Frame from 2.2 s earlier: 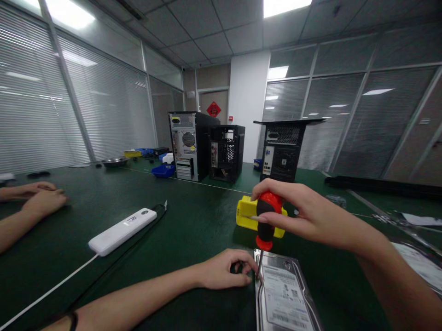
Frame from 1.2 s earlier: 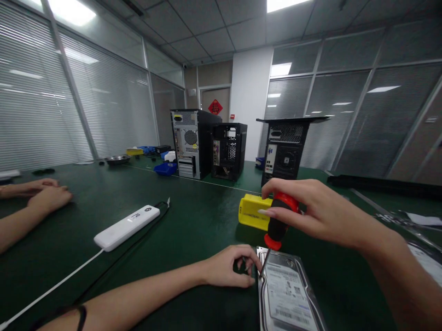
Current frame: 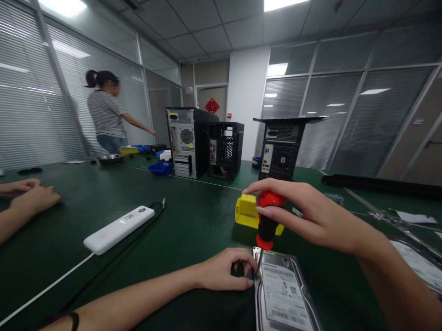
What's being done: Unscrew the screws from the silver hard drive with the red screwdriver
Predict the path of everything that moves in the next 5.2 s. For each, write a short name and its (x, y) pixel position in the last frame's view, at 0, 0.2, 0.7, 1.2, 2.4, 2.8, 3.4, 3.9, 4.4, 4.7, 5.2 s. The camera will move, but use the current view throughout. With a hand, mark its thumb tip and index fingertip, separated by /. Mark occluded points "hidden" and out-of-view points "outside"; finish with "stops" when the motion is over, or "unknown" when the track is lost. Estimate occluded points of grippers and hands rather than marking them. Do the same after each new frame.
left hand: (252, 288)/(255, 280) (253, 289)/(256, 280) (264, 282)/(259, 274) (266, 282)/(260, 275) (261, 270)/(261, 270) (262, 276)/(262, 270) (263, 275)/(262, 274) (264, 278)/(263, 259) (264, 280)/(263, 274) stops
right hand: (261, 210)/(246, 197) (259, 211)/(262, 207) (263, 207)/(261, 198) (263, 209)/(247, 197) (264, 207)/(249, 196) (258, 218)/(257, 207) (264, 212)/(250, 201) (262, 215)/(260, 207) (259, 223)/(260, 216) (263, 225)/(255, 218) (262, 219)/(264, 209)

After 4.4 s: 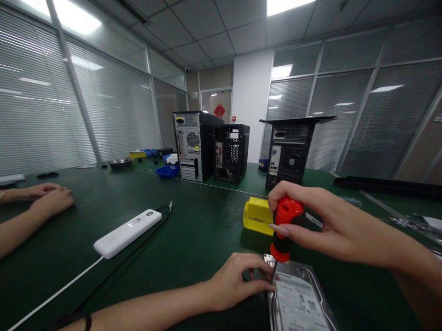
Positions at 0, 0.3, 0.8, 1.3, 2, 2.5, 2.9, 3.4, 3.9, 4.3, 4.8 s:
red and black screwdriver: (282, 239) (282, 243) (285, 235) (282, 233) (287, 237) (284, 241) (290, 238) (292, 237) (290, 237) (284, 236) (285, 234)
left hand: (278, 292)/(277, 285) (278, 291)/(279, 290) (279, 291)/(278, 287) (278, 288)/(279, 286) outside/(287, 282) outside/(288, 289) outside/(288, 289) outside/(289, 291) stops
right hand: (274, 230)/(274, 222) (280, 232)/(270, 224) (277, 225)/(279, 214) (278, 207)/(268, 205) (283, 211)/(270, 210) (279, 221)/(259, 213) (292, 209)/(276, 215) (283, 213)/(284, 215) (291, 203)/(271, 205) (277, 209)/(258, 203) (275, 209)/(266, 208)

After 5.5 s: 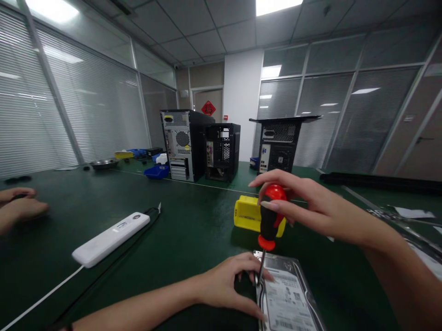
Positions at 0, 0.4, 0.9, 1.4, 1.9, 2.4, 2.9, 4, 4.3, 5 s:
red and black screwdriver: (269, 228) (267, 227) (275, 235) (270, 232) (269, 227) (268, 235) (274, 235) (276, 235) (273, 235) (271, 234)
right hand: (265, 203)/(249, 190) (265, 199)/(244, 182) (268, 210)/(261, 213) (262, 205)/(264, 207) (260, 195)/(256, 199) (259, 220)/(256, 215) (274, 193)/(261, 215) (264, 209)/(268, 216) (274, 203)/(257, 209) (266, 209)/(252, 203)

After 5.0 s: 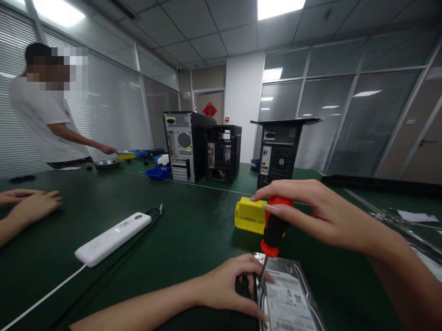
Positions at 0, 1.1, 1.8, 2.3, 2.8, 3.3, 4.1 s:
right hand: (268, 210)/(254, 205) (266, 207)/(255, 204) (270, 203)/(266, 209) (266, 205)/(259, 202) (272, 202)/(251, 195) (271, 203)/(262, 209) (269, 199)/(266, 207)

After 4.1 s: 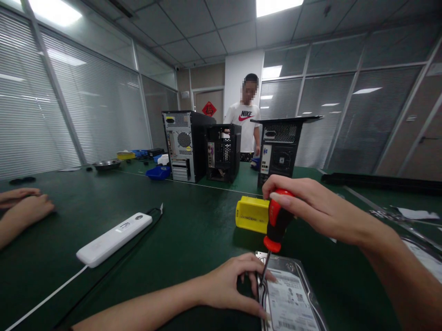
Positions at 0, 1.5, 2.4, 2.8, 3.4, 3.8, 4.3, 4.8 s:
right hand: (270, 199)/(267, 206) (272, 196)/(266, 208) (269, 210)/(274, 212) (266, 209)/(260, 213) (268, 207)/(269, 215) (265, 212)/(264, 210) (268, 207)/(271, 214) (265, 206)/(257, 197)

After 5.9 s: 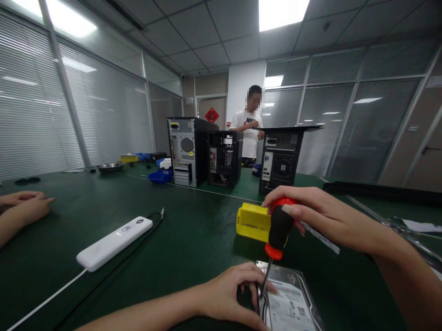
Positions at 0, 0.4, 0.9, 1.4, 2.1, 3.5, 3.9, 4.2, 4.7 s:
right hand: (279, 210)/(265, 213) (279, 210)/(262, 202) (279, 205)/(267, 206) (276, 204)/(266, 209) (280, 202)/(272, 212) (274, 205)/(259, 210) (278, 204)/(256, 204) (267, 215)/(262, 214) (273, 207)/(260, 203)

